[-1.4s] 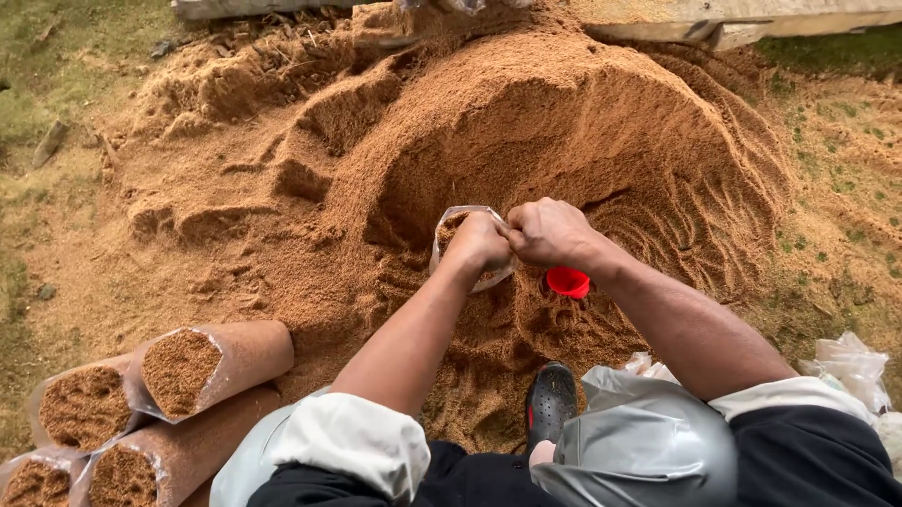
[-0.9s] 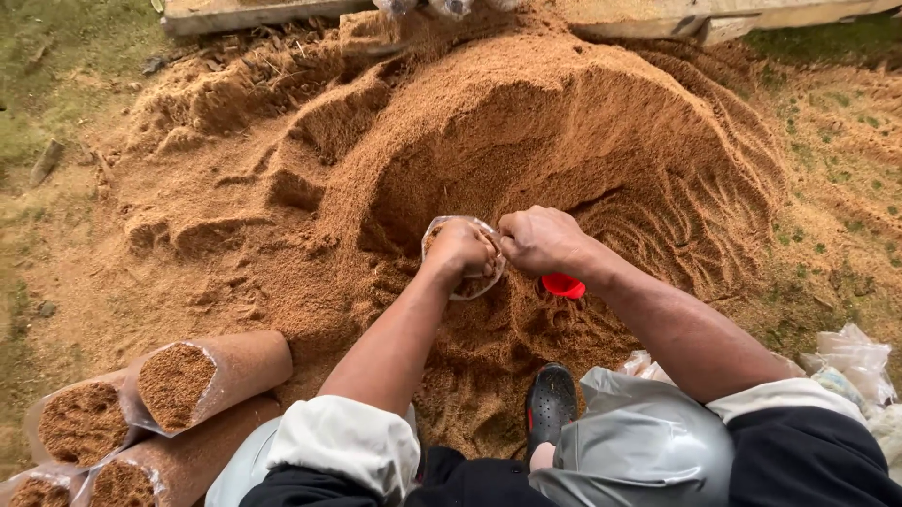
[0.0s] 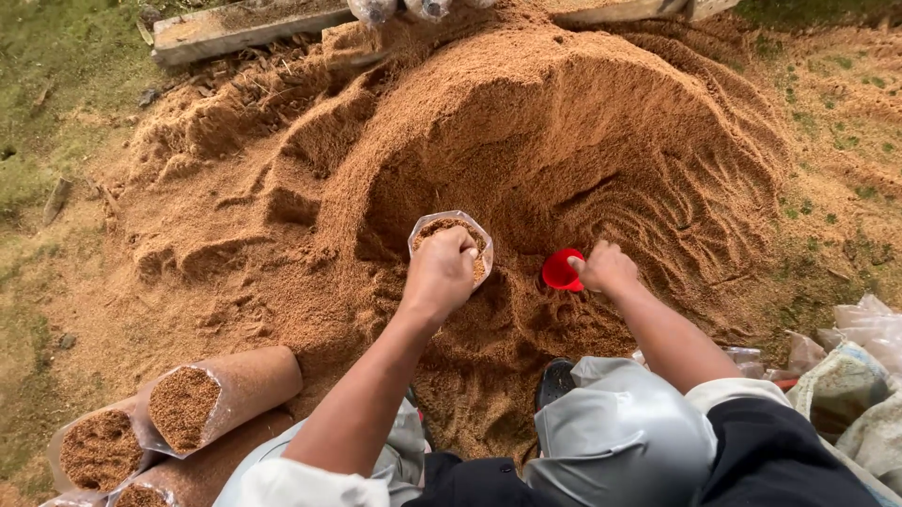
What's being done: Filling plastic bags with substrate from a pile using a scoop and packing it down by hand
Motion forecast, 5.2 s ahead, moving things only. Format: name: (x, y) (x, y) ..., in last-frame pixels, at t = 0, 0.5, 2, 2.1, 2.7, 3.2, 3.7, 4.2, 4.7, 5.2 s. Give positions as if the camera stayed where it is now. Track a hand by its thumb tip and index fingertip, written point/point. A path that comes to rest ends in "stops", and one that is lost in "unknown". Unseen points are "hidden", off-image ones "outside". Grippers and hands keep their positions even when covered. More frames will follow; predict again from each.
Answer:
clear plastic bag of substrate: (451, 248) (458, 242) (441, 253) (440, 254) (429, 272) (445, 247) (446, 252) (430, 261) stops
red plastic scoop: (564, 270) (611, 248) (501, 199) (485, 200) (391, 244) (517, 219) (539, 272) (456, 300) stops
left hand: (464, 253)/(476, 261) (421, 282)/(419, 283) (411, 273)/(422, 252) (409, 272)/(421, 249) (404, 275)/(407, 246) (457, 252)/(441, 229) (453, 270)/(442, 258) (408, 272)/(405, 285) (403, 275)/(408, 290) (404, 280)/(411, 291)
right hand: (574, 260)/(604, 253) (622, 254)/(625, 246) (537, 191)/(526, 194) (527, 186)/(516, 189) (447, 258)/(439, 216) (551, 218)/(563, 205) (559, 251)/(587, 234) (440, 333)/(423, 257) (444, 317)/(413, 270) (460, 302)/(427, 248)

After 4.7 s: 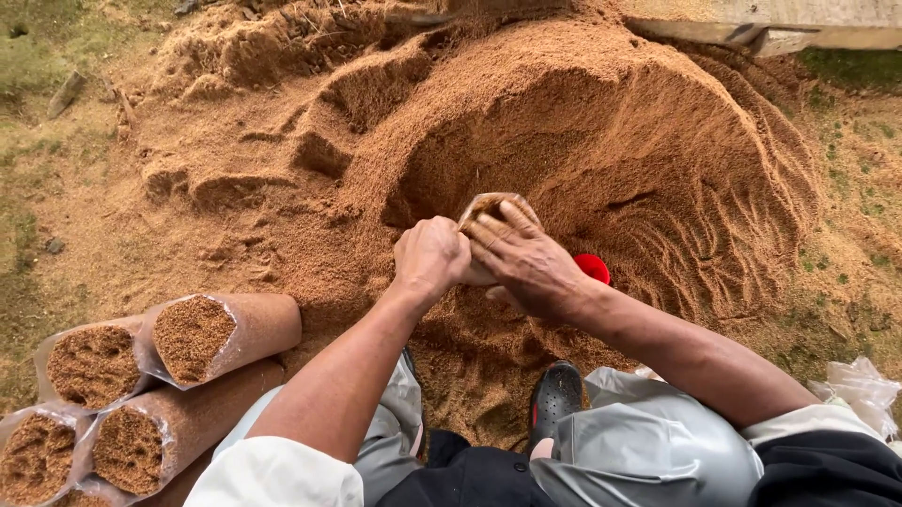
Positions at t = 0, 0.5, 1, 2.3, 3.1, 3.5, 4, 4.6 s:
left hand: (456, 243)/(455, 259) (456, 249)/(457, 261) (463, 260)/(463, 273) (522, 241)/(531, 250) (496, 188)/(486, 185) (465, 197)/(465, 202) (464, 214)/(451, 209) (454, 240)/(459, 247)
right hand: (492, 294)/(471, 240) (507, 282)/(487, 220) (533, 282)/(491, 240) (541, 229)/(550, 234) (543, 265)/(520, 221) (518, 289)/(487, 230) (541, 250)/(540, 233) (538, 212)/(550, 234)

